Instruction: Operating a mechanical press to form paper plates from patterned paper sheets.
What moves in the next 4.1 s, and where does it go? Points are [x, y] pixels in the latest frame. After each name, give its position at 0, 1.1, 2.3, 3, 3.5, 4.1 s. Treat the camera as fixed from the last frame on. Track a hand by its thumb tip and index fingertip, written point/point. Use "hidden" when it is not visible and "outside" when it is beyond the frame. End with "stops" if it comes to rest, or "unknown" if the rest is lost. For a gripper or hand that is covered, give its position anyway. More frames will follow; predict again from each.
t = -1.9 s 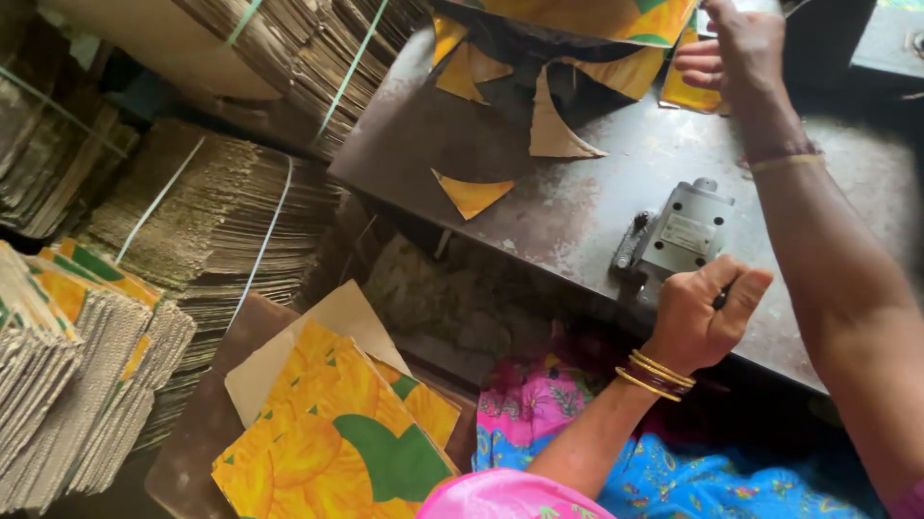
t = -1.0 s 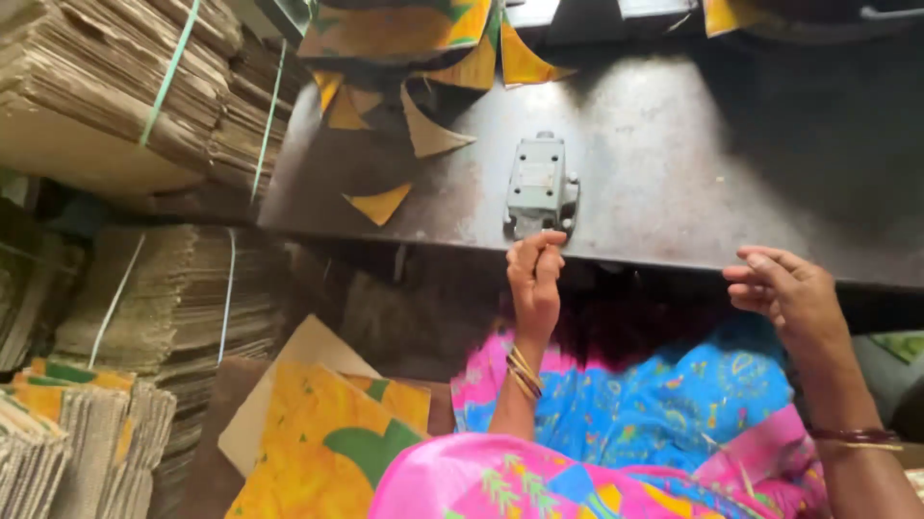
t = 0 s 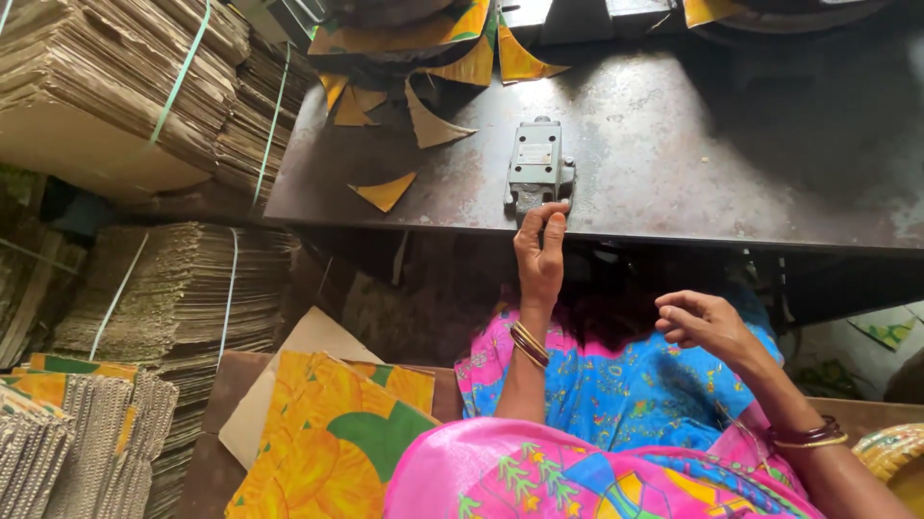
black-handled valve lever: [543, 225] [544, 229] [537, 191] stops
triangular yellow paper scrap: [707, 12] [707, 12] [707, 12] [707, 12] [707, 12] outside
left hand: [559, 215]/[566, 207] [567, 216]/[563, 225] [758, 278]/[763, 273] [804, 267]/[804, 260] [740, 208]/[732, 203] outside/[710, 22]
right hand: [668, 310]/[659, 304] [669, 320]/[663, 315] outside outside outside outside

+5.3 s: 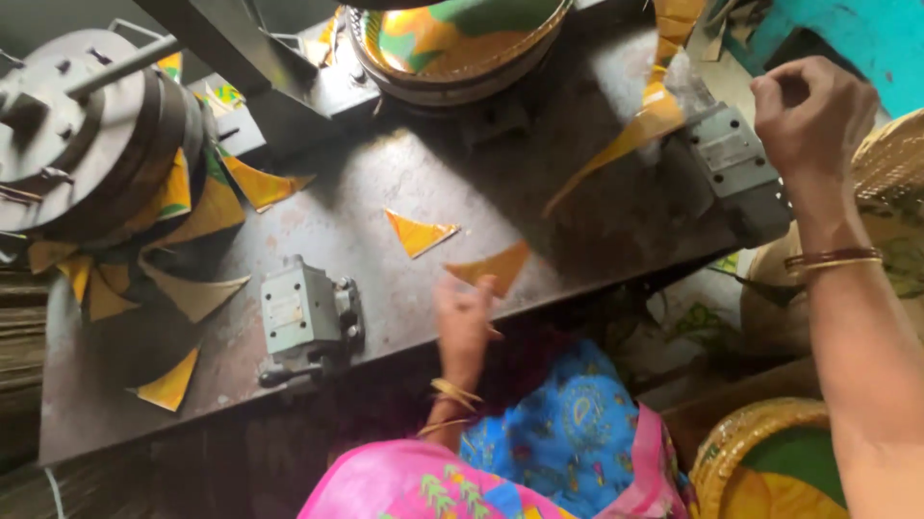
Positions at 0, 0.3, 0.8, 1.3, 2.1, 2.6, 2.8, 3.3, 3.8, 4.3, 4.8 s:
black-handled valve lever: [793, 95] [799, 101] [790, 133] [778, 171] [743, 277] [743, 277] [743, 277] hidden hidden hidden hidden
yellow-green paper plate: [455, 36] [460, 37] [607, 270] [825, 482] outside stops
triangular yellow paper scrap: [170, 386] [170, 386] [170, 386] [170, 386] [170, 386] [170, 386] [170, 386] [170, 386] [184, 370] [142, 396] [163, 327]
curved tan and yellow paper scrap: [195, 296] [195, 296] [195, 296] [195, 296] [195, 296] [195, 296] [195, 296] [195, 296] [195, 296] [219, 414] [244, 397]
pointed yellow paper scrap: [263, 186] [263, 186] [263, 186] [263, 186] [263, 186] [263, 186] [263, 186] [263, 186] [263, 186] [281, 207] [299, 266]
triangular yellow paper scrap: [417, 234] [417, 234] [417, 234] [417, 234] [417, 234] [423, 266] [422, 254] [500, 303] hidden hidden hidden
triangular yellow paper scrap: [494, 270] [491, 246] [491, 246] [491, 246] [443, 278] [424, 286] [437, 283] [517, 308] hidden hidden hidden
long curved yellow paper scrap: [653, 115] [653, 115] [653, 115] [653, 115] [653, 115] [488, 253] [506, 198] [540, 306] hidden hidden hidden
left hand: [492, 282]/[468, 283] [522, 86]/[487, 37] [509, 395]/[519, 384] [600, 494]/[614, 481] [450, 300]/[404, 274] [429, 309]/[409, 294] [448, 289]/[416, 264] [415, 399]/[405, 359] [162, 343]/[131, 363] [182, 412]/[176, 414] [216, 348]/[153, 325]
right hand: [773, 99]/[766, 99] [780, 100]/[776, 102] [771, 123]/[780, 136] outside [726, 359]/[745, 333] [501, 224]/[506, 193] [430, 292]/[448, 249] [495, 325]/[496, 276] [445, 265]/[438, 233] [258, 196]/[254, 162] [262, 290]/[238, 245]

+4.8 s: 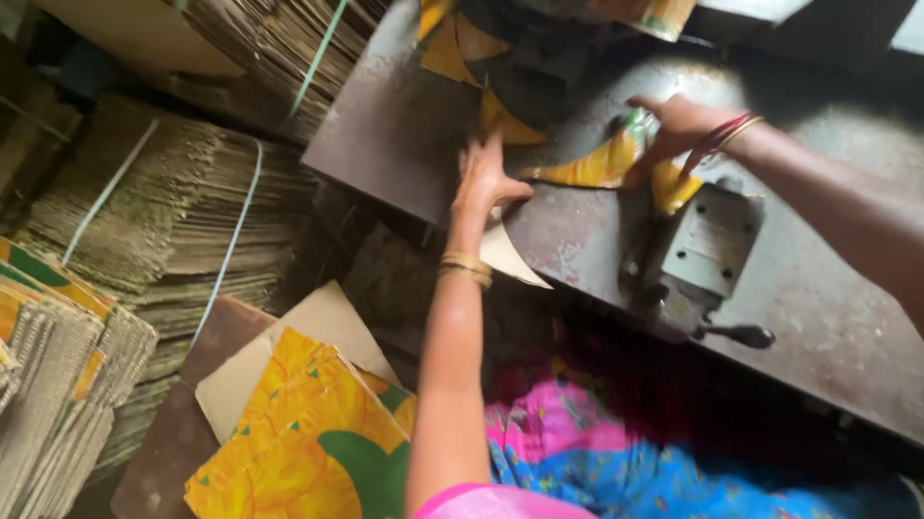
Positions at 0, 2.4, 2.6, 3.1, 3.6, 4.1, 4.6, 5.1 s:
yellow-green patterned paper sheet: [306, 440] [275, 494] [253, 499] outside [887, 465] outside outside outside
left hand: [527, 190]/[496, 115] outside outside outside unknown
right hand: [630, 180]/[631, 107] outside/[654, 516] [417, 435]/[419, 414] outside/[362, 506] outside outside outside outside

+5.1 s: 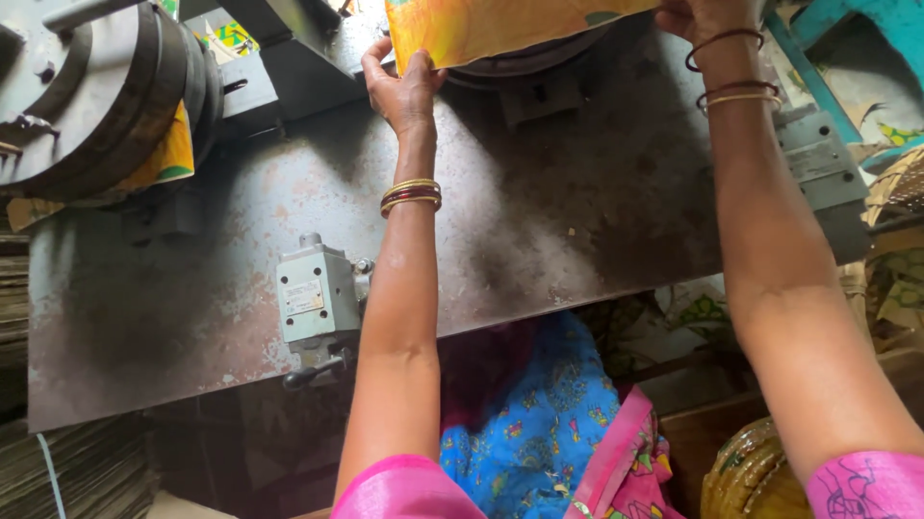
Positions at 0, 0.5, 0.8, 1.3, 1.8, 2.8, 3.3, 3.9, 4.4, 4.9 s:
black-handled valve lever: outside outside outside outside outside hidden hidden hidden [908, 288] [917, 216]
yellow-green patterned paper sheet: [520, 20] [416, 79] stops
left hand: [420, 50]/[390, 40] [395, 189]/[366, 181] [526, 441]/[514, 427] [556, 496]/[548, 484] [568, 493]/[559, 481] [510, 453]/[503, 442] [501, 443]/[491, 431] [490, 447]/[481, 437] stops

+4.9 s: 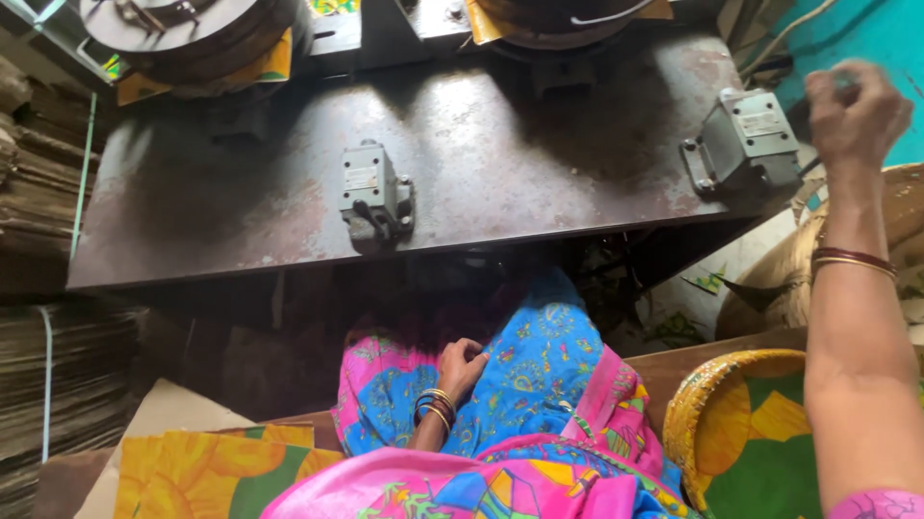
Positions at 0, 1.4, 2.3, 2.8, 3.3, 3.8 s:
black-handled valve lever: [365, 213] [364, 154] [357, 158] [352, 156] [342, 154] [304, 136]
yellow-green patterned paper sheet: [224, 79] [224, 79] [224, 79] [224, 79] [224, 79] [211, 53]
left hand: [486, 356]/[477, 349] [378, 336]/[365, 331] [358, 324]/[342, 321] [362, 329]/[345, 326] [311, 246]/[296, 243] [257, 82]/[247, 51]
right hand: [830, 84]/[840, 75] [350, 139]/[355, 116] [361, 148]/[365, 140] [361, 145]/[364, 139] [357, 144]/[360, 140] [340, 149]/[342, 139]

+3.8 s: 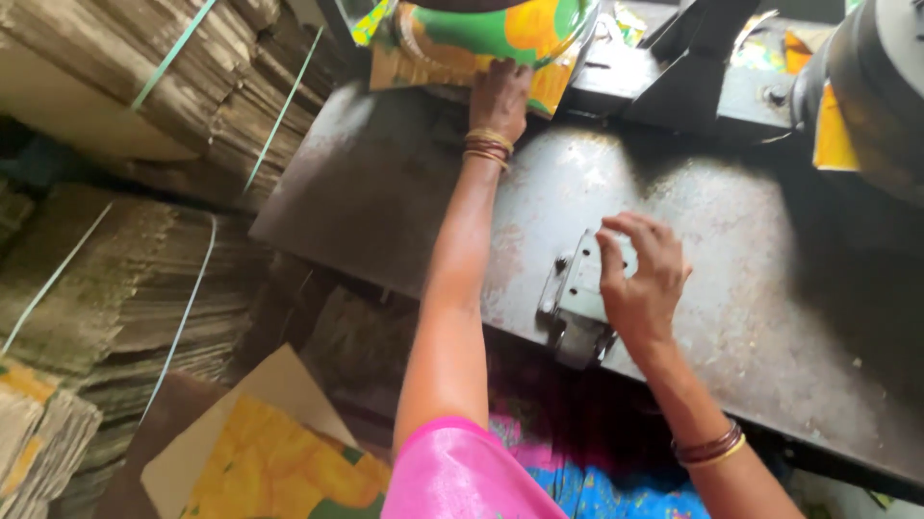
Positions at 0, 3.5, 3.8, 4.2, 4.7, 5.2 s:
black-handled valve lever: [627, 262] outside stops
yellow-green patterned paper sheet: [282, 469] outside outside outside [222, 359] [443, 113]
left hand: [513, 95]/[523, 62] outside outside outside outside [339, 238]/[328, 222]
right hand: [601, 236]/[607, 225] [624, 376]/[641, 356] [354, 489]/[356, 470] outside/[345, 487] [392, 351]/[389, 340] [543, 137]/[540, 140]

